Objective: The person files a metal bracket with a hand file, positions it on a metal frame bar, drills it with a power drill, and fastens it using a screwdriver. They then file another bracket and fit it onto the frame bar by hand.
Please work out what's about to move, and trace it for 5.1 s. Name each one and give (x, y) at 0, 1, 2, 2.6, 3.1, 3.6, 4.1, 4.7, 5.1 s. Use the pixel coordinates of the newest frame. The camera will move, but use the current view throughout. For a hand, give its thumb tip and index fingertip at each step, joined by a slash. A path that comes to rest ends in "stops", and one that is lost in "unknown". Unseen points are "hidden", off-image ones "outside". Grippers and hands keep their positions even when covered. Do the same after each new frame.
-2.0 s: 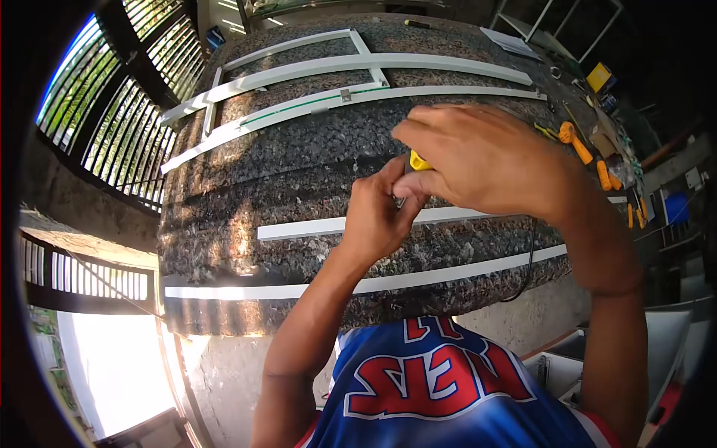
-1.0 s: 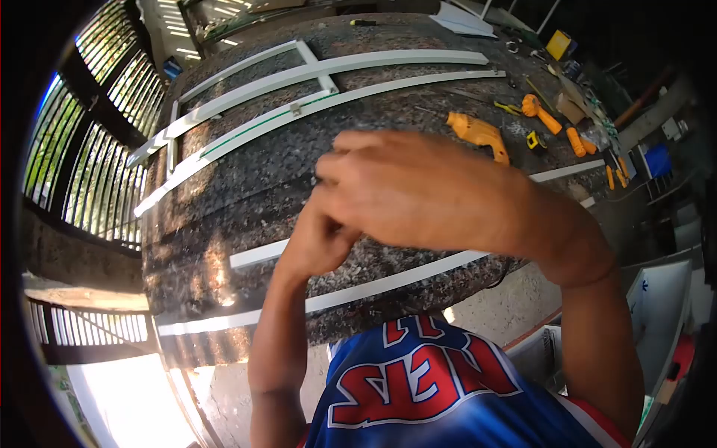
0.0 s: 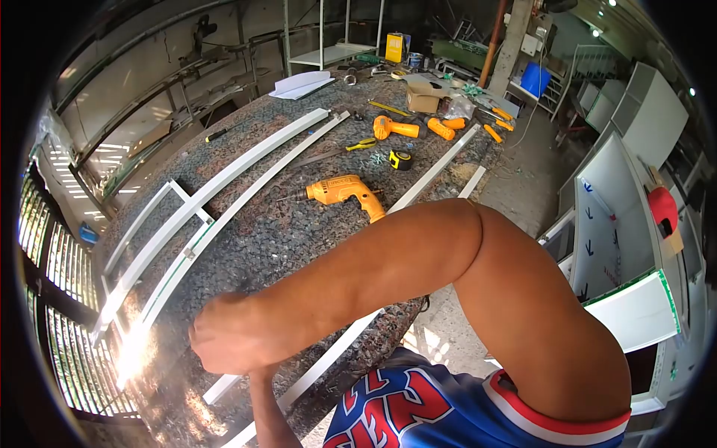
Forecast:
yellow and black screwdriver: hidden hidden (245, 330) (246, 325) (249, 319) (253, 331) (251, 337) (308, 238) (299, 232)
white metal frame bar: (398, 207) (236, 373) (319, 289) (321, 287) (325, 283) (329, 281) (309, 302) (353, 255) (357, 252)
right hand: (241, 354)/(233, 341) (251, 335)/(248, 322) (227, 344)/(222, 324) (231, 340)/(222, 320) (237, 321)/(231, 307) (237, 327)/(228, 312) (234, 330)/(235, 323) (320, 239)/(326, 235) (350, 217)/(346, 206)

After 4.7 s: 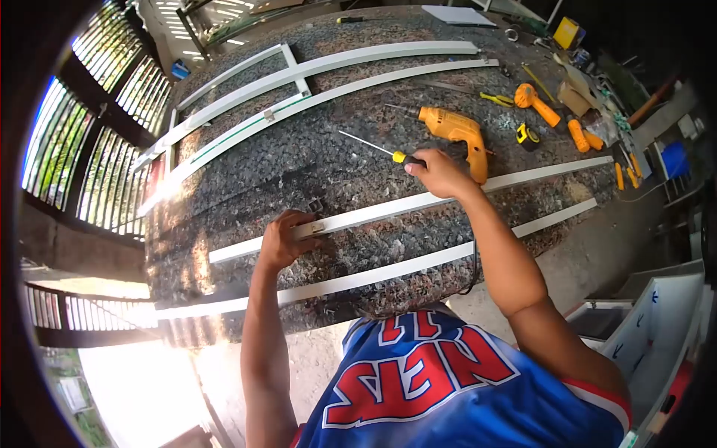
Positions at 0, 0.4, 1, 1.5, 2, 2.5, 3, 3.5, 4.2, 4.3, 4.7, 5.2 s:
white metal frame bar: (431, 198) (433, 200) (458, 197) (463, 195) (449, 204) (448, 201) (469, 199) (460, 206) (501, 195) stops
left hand: (317, 246)/(310, 220) (321, 241)/(310, 220) (315, 243)/(308, 225) (322, 254)/(308, 237) (324, 253)/(302, 237) (318, 254)/(301, 236) (315, 254)/(300, 236) (303, 256)/(292, 242) (320, 227)/(293, 220) (351, 225)/(322, 218) (409, 274)/(392, 269) (446, 308)/(429, 311)
right hand: (409, 165)/(417, 165) (451, 162)/(453, 148) (468, 159)/(488, 141) (514, 197)/(508, 184) (508, 203)/(504, 185) (506, 202)/(501, 182) (520, 171)/(516, 155) (538, 161)/(540, 151) (633, 171)/(635, 164) (639, 158)/(641, 151) (609, 131)/(607, 126) (605, 132)/(599, 121)

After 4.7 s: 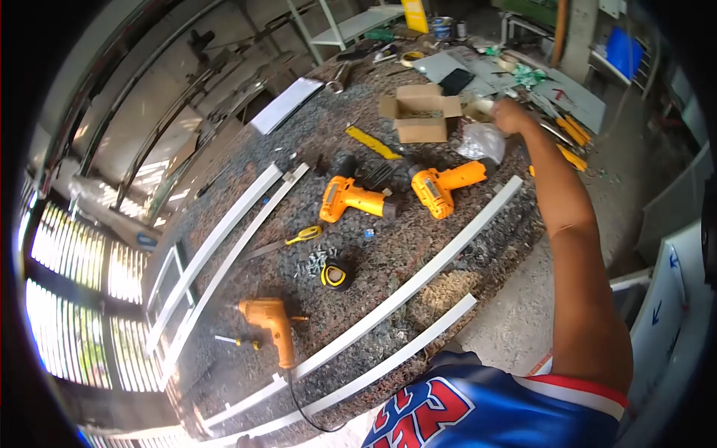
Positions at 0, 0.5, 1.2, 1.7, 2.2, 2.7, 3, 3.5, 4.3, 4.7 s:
small metal bracket: hidden hidden hidden (384, 232) (398, 239) (403, 235) (395, 229) (396, 227) (273, 439) (253, 427)
bunch of small metal brackets: hidden hidden (487, 103) (389, 250) (383, 242) stops
left hand: (257, 437)/(247, 436) outside (280, 440)/(274, 438) (310, 415)/(301, 411) (296, 357)/(299, 360) (300, 351)/(297, 350) (303, 354)/(301, 351) (295, 351)/(294, 355) (270, 440)/(281, 441) (251, 431)/(262, 428)
right hand: (498, 124)/(494, 117) (491, 134)/(477, 121) (482, 116)/(478, 100) (383, 240)/(383, 228) (396, 250)/(389, 231) (399, 232)/(398, 220) (395, 231)/(396, 224) (397, 230)/(398, 223) (289, 244)/(285, 237) (297, 243)/(299, 232)

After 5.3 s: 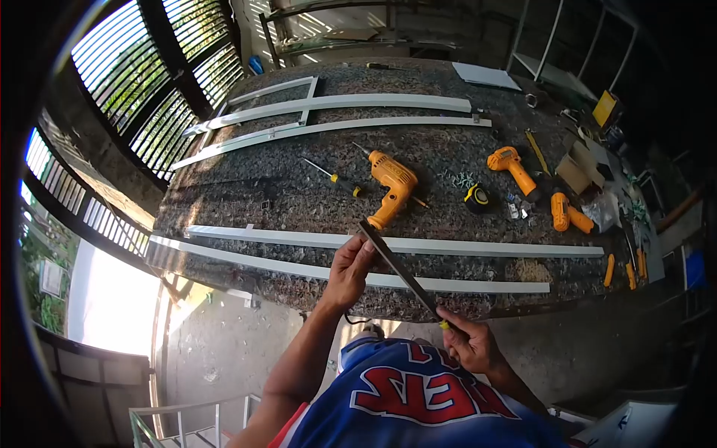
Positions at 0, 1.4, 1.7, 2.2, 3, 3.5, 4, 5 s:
yellow-handled hand file: (409, 279) (480, 299) (484, 294) (487, 293) (512, 310) (508, 318) (491, 326) (482, 319)
small metal bracket: (366, 239) (466, 303) (478, 307) (497, 325) (429, 262) (439, 276) (452, 302) (463, 295)
left hand: (370, 241)/(382, 248) (471, 307)/(471, 306) (481, 313)/(477, 310) (498, 331)/(491, 328) (417, 272)/(428, 268) (429, 279)/(438, 281) (461, 309)/(462, 308) (460, 297)/(464, 300)
right hand: (447, 333)/(440, 309) (505, 350)/(497, 325) (506, 339)/(498, 317) (508, 334)/(498, 312) (526, 356)/(522, 336) (520, 366)/(517, 346) (513, 364)/(505, 342) (509, 363)/(487, 339)

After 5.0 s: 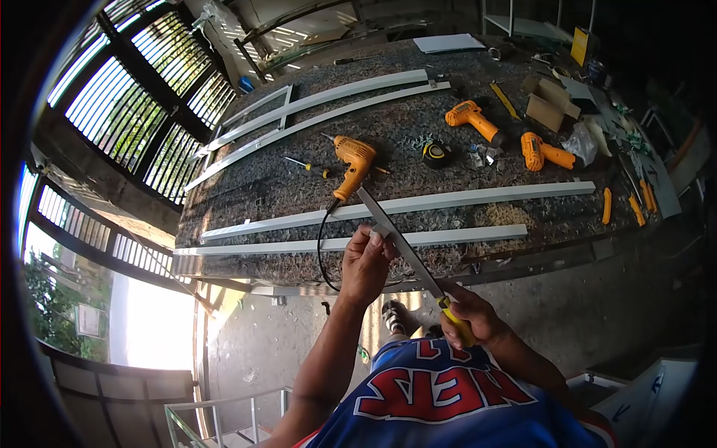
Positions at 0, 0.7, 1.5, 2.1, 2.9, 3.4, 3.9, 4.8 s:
yellow-handled hand file: (410, 255) (420, 267) (408, 247) (403, 281) (399, 256) (411, 202) (392, 228) (386, 226)
small metal bracket: (379, 232) (394, 241) (391, 226) (335, 198) (361, 217) (410, 243) (392, 235) (380, 230)
left hand: (376, 234)/(382, 236) (391, 233)/(403, 253) (394, 226)/(404, 237) (330, 198)/(345, 202) (359, 215)/(371, 225) (413, 250)/(410, 254) (381, 229)/(400, 231) (375, 227)/(392, 225)
right hand: (456, 304)/(432, 281) (463, 308)/(441, 292) (455, 298)/(430, 276) (458, 321)/(436, 301) (438, 310)/(427, 281) (438, 257)/(432, 226) (428, 283)/(419, 255) (423, 281)/(414, 253)

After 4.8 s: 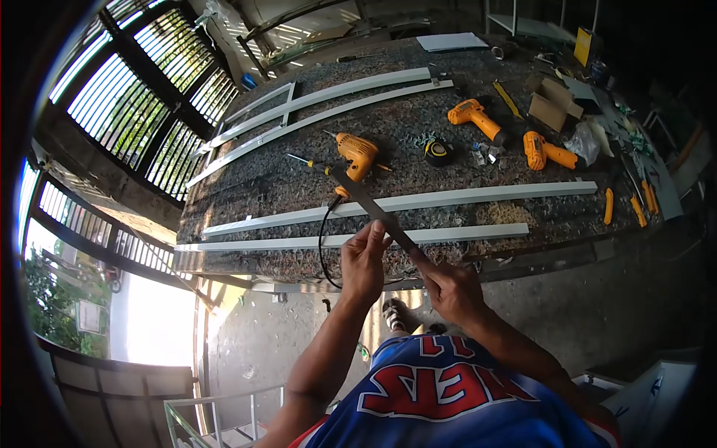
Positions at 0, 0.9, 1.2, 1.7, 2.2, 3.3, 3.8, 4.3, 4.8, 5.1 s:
yellow-handled hand file: (388, 223) (409, 245) (413, 263) (408, 241) (403, 237) (405, 210) (357, 243) (333, 246) (286, 231) (281, 232)
small metal bracket: (381, 226) (378, 219) (385, 219) (398, 235) (399, 242) (408, 232) (331, 232) (267, 217) (257, 223) (253, 220)
left hand: (377, 224)/(394, 222) (364, 222)/(385, 218) (373, 221)/(394, 221) (390, 232)/(405, 249) (395, 240)/(405, 254) (412, 236)/(410, 230) (323, 230)/(333, 228) (263, 222)/(268, 217) (252, 224)/(256, 220) (249, 221)/(253, 219)
right hand: (424, 279)/(415, 250) (445, 302)/(433, 270) (452, 315)/(439, 287) (451, 290)/(430, 268) (445, 290)/(423, 268) (442, 266)/(420, 244) (400, 291)/(389, 264) (378, 284)/(361, 263) (315, 266)/(308, 249) (306, 267)/(301, 250)

